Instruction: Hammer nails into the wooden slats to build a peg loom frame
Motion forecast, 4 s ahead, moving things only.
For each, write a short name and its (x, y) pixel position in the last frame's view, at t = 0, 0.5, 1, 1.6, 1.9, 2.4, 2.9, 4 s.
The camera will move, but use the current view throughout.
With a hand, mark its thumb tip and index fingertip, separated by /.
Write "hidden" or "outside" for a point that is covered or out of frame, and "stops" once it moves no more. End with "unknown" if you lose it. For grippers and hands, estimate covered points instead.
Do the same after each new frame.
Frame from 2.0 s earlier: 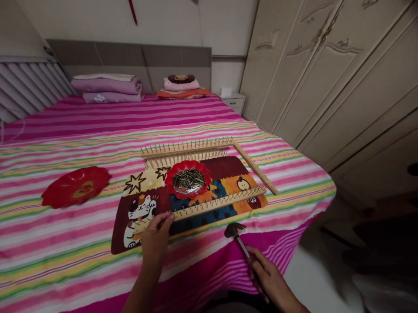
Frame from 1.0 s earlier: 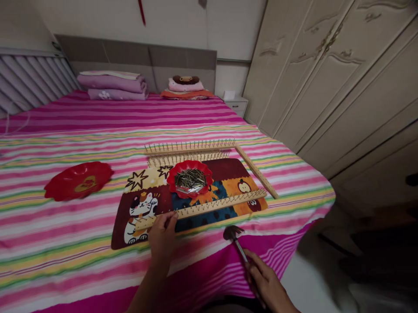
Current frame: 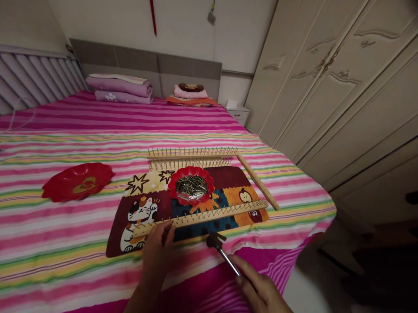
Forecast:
claw hammer: (230, 263) (244, 268) (244, 268) (243, 268) (243, 268) (244, 269) (241, 270) (214, 258)
left hand: (173, 226)/(173, 222) (181, 194)/(183, 197) (184, 194)/(183, 197) (172, 207)/(173, 202) (163, 221)/(161, 216) (168, 221)/(165, 221) (169, 223)/(168, 222) (170, 226)/(171, 226)
right hand: (237, 275)/(224, 255) (252, 274)/(242, 262) (251, 272)/(243, 260) (249, 273)/(243, 260) (249, 275)/(243, 261) (248, 276)/(243, 261) (246, 277)/(241, 263) (222, 271)/(210, 249)

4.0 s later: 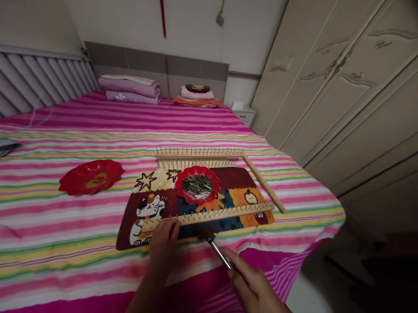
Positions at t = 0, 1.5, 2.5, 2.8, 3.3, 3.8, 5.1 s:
claw hammer: (221, 256) (245, 265) (246, 267) (246, 268) (236, 273) (191, 235) (248, 264)
left hand: (177, 223)/(178, 222) (194, 195)/(192, 193) (169, 220)/(168, 216) (170, 220)/(170, 217) (171, 222)/(169, 221) (172, 224)/(174, 223) (198, 194)/(200, 196)
right hand: (229, 269)/(217, 247) (253, 271)/(245, 259) (251, 274)/(245, 259) (251, 275)/(245, 260) (244, 281)/(234, 264) (200, 247)/(189, 228) (254, 270)/(245, 259)

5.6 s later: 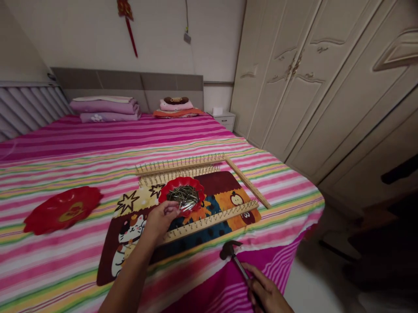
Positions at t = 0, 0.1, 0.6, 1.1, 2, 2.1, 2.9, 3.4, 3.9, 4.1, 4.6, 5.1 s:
claw hammer: (241, 270) (241, 270) (243, 273) (241, 271) (242, 274) (242, 274) (242, 274) (241, 274) (238, 280) (217, 277) (160, 255) (209, 286)
metal nail: (179, 210) (173, 209) (143, 237) (153, 233) hidden hidden hidden (141, 246) (147, 243) (147, 245) hidden hidden
left hand: (179, 209)/(178, 206) (175, 214)/(172, 209) (145, 237)/(139, 238) (140, 236)/(135, 237) (145, 297)/(144, 295) (146, 294)/(144, 293) (137, 309)/(132, 308) (141, 250)/(137, 250) (148, 246)/(147, 245) (149, 248)/(149, 245) (148, 249)/(150, 246) (136, 289)/(136, 291)
right hand: (247, 274)/(241, 263) (247, 275)/(241, 263) (247, 279)/(242, 264) (247, 278)/(242, 264) (246, 281)/(241, 265) (246, 282)/(241, 265) (247, 281)/(241, 265) (246, 281)/(241, 266) (243, 288)/(237, 270) (223, 290)/(214, 269) (169, 262)/(154, 244) (219, 300)/(206, 277)

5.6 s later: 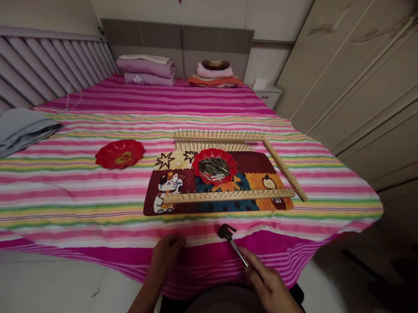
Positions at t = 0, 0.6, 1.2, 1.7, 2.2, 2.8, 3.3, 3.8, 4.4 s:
claw hammer: (240, 255) (236, 254) (231, 248) (201, 216) (206, 221) (267, 245) stops
left hand: (183, 238)/(182, 244) (173, 197)/(171, 196) (173, 198)/(173, 198) (175, 201)/(178, 201) (175, 202)/(177, 202) (201, 180)/(201, 179) (214, 174)/(215, 177) (189, 171)/(184, 167) (165, 195)/(163, 195)
right hand: (247, 266)/(236, 246) (242, 267)/(233, 246) (238, 260)/(228, 240) (210, 228)/(198, 210) (215, 235)/(203, 216) (273, 256)/(264, 239) (271, 253)/(263, 237) (270, 256)/(262, 238) (269, 257)/(262, 238)

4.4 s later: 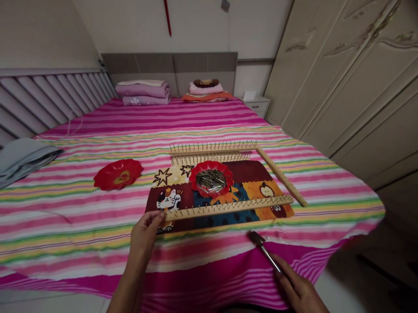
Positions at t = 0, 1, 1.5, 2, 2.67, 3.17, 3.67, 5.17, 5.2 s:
claw hammer: (270, 258) (253, 257) (237, 243) (204, 227) (262, 257) (272, 257) hidden (219, 240) (215, 238)
wooden slat with nails: (229, 207) (229, 207) (237, 207) stops
left hand: (164, 213)/(162, 213) (166, 216)/(165, 217) (185, 218)/(186, 218) (185, 220)/(187, 219) (183, 217)/(181, 212) (211, 187)/(213, 189) (210, 184)/(211, 184) (179, 222)/(180, 221) (179, 222)/(180, 221)
right hand: (276, 272)/(267, 251) (260, 273)/(251, 252) (246, 257)/(236, 239) (210, 240)/(199, 221) (270, 270)/(258, 250) (279, 267)/(268, 249) unknown

